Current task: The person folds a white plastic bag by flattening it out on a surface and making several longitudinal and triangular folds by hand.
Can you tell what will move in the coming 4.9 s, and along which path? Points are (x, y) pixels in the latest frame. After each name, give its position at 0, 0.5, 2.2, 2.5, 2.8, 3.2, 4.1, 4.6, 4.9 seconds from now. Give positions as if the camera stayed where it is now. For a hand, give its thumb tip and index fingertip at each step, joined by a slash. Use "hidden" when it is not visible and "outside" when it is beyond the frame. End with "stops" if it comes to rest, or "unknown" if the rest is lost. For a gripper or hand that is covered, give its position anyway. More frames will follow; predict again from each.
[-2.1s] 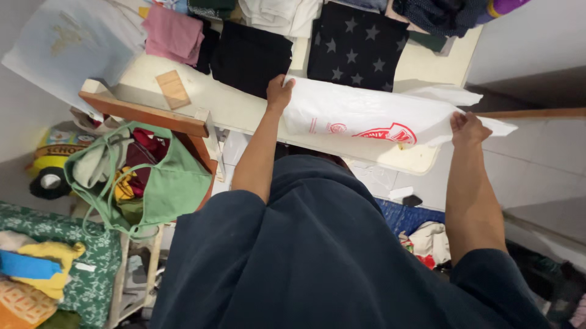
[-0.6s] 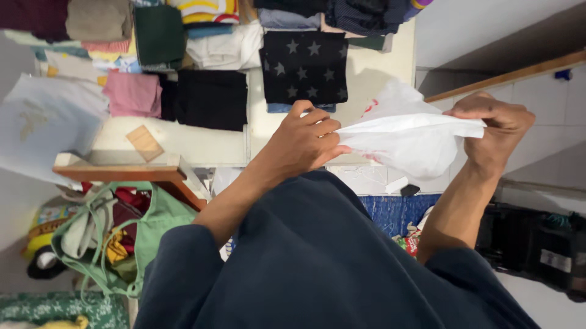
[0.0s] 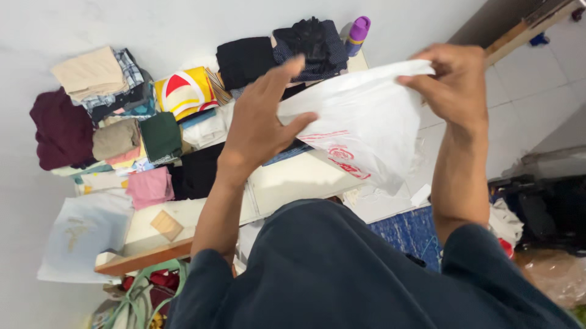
white plastic bag with red logo: (362, 123) (350, 117) (193, 124) (222, 125) (269, 148) (319, 163) (327, 171) stops
left hand: (313, 114)/(299, 69) (348, 72)/(334, 62) unknown
right hand: (398, 70)/(404, 68) (367, 107)/(382, 77) (312, 175)/(310, 171) (339, 158)/(337, 155) (368, 151)/(361, 121) (386, 155)/(370, 144) (382, 164)/(379, 160) (362, 179)/(355, 166) (348, 182)/(346, 181)

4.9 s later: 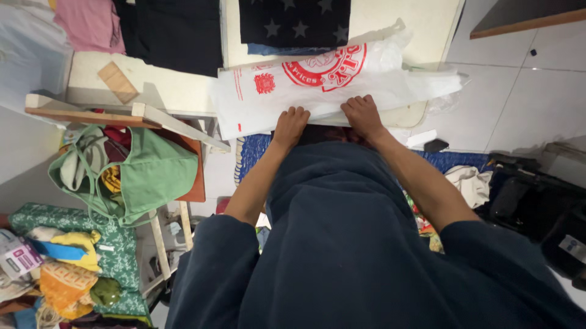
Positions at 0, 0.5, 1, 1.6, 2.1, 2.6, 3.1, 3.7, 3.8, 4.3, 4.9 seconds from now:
white plastic bag with red logo: (325, 87) (315, 83) (314, 73) (297, 88) (297, 86) (305, 90) (298, 87) (278, 74) (258, 85) (269, 60) (303, 75)
small pale bottle with yellow end and green tie: hidden hidden hidden hidden hidden hidden hidden hidden (392, 6) (384, 17) (384, 17)
left hand: (304, 121)/(305, 116) (304, 123)/(304, 120) (282, 84)/(273, 61) (254, 93)/(234, 67) (210, 94)/(182, 77) (209, 129)/(216, 130) (206, 131)/(209, 127) (167, 105)/(164, 91) (153, 112)/(147, 95) (199, 101)/(196, 69) (188, 131)/(185, 118)
right hand: (347, 112)/(345, 110) (328, 115)/(330, 113) (263, 92)/(259, 71) (295, 85)/(302, 56) (325, 81)/(336, 50) (399, 102)/(408, 109) (365, 93)/(369, 78) (365, 81)/(368, 72) (365, 68)/(369, 55) (345, 98)/(306, 114) (394, 91)/(387, 78)

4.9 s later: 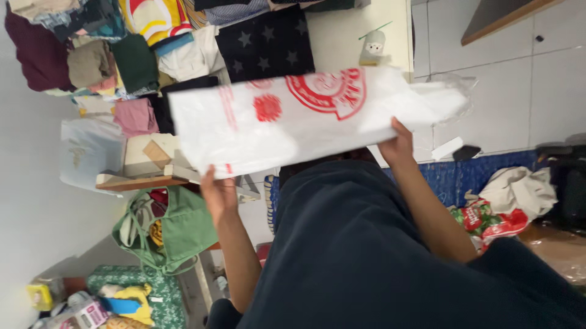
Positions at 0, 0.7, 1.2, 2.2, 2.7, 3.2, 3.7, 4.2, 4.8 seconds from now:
white plastic bag with red logo: (307, 114) (342, 118) (332, 126) (348, 121) (342, 119) (341, 121) stops
left hand: (211, 166)/(209, 157) (258, 147)/(253, 152) (254, 142)/(253, 148) (255, 148)/(257, 151) (271, 152)/(271, 156) (260, 146)/(265, 149) (258, 155)/(261, 154) (258, 157)/(259, 156) (261, 160)/(263, 160)
right hand: (394, 120)/(387, 110) (366, 152)/(373, 155) (371, 143)/(368, 138) (377, 138)/(371, 146) (369, 133)/(367, 136) (373, 131)/(371, 130) (379, 127)/(376, 124) (384, 131)/(378, 127) (392, 125)/(384, 123)

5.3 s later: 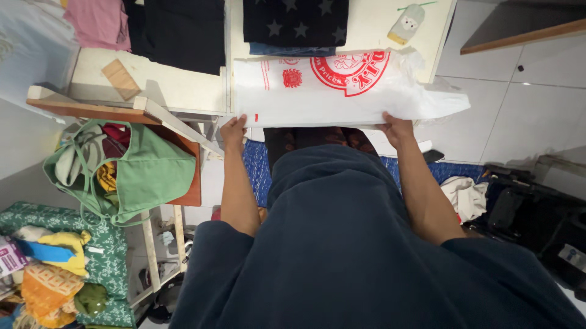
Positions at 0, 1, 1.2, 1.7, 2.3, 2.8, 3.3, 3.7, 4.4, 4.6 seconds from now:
white plastic bag with red logo: (337, 90) (340, 89) (343, 88) (352, 86) (342, 86) (345, 89) (344, 85) (347, 97) (338, 105) (337, 103)
left hand: (246, 115)/(246, 117) (299, 102)/(290, 82) (318, 97)/(311, 68) (317, 98)/(317, 68) (317, 97)/(307, 63) (287, 82)/(271, 55) (280, 77)/(264, 51) (270, 75)/(269, 58) (250, 84)/(251, 80) (245, 90)/(239, 79)
right hand: (384, 110)/(388, 102) (391, 114)/(397, 113) (395, 114)/(402, 113) (313, 96)/(318, 72) (338, 87)/(346, 59) (372, 84)/(390, 59) (389, 75)/(418, 58) (394, 75)/(392, 66) (411, 94)/(405, 87) (407, 94)/(401, 88)

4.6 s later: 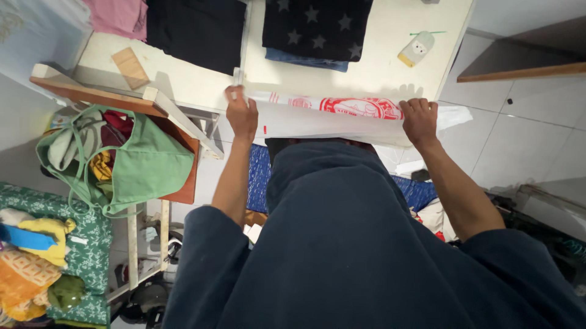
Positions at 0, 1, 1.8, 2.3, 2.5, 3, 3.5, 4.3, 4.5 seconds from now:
white plastic bag with red logo: (339, 117) (332, 110) (330, 115) (335, 109) (337, 109) (331, 118) (322, 120) outside outside
left hand: (248, 100)/(243, 89) (249, 103)/(254, 92) (242, 111)/(230, 98) (241, 104)/(242, 117) (250, 107)/(251, 110) (258, 107)/(258, 117) (269, 100)/(265, 93) unknown
right hand: (407, 111)/(401, 105) (403, 125)/(392, 116) (423, 134)/(416, 114) (399, 115)/(422, 102) (395, 121)/(416, 105) (402, 120)/(422, 106) (310, 97)/(319, 44) unknown

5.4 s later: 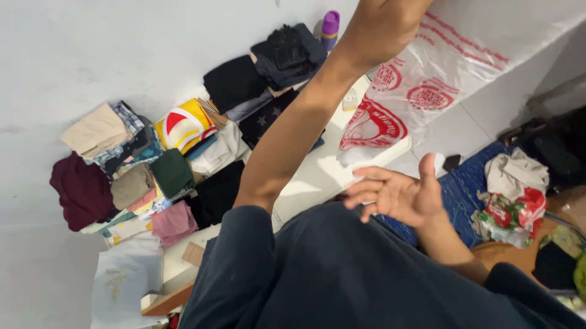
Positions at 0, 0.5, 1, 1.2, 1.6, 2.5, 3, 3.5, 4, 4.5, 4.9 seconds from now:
white plastic bag with red logo: (359, 134) (355, 144) (341, 134) (330, 142) (341, 152) (335, 162) (323, 157) (333, 163) (327, 163) (344, 158) (346, 159)
right hand: (439, 154)/(366, 166) (430, 118)/(391, 100) (377, 119)/(368, 114) (352, 136)/(344, 134) (350, 152)/(346, 151) (356, 152)/(347, 146) (364, 145)/(354, 134) (378, 153)/(378, 159) (357, 167)/(361, 152) (361, 162)/(364, 164) (364, 166)/(366, 163)

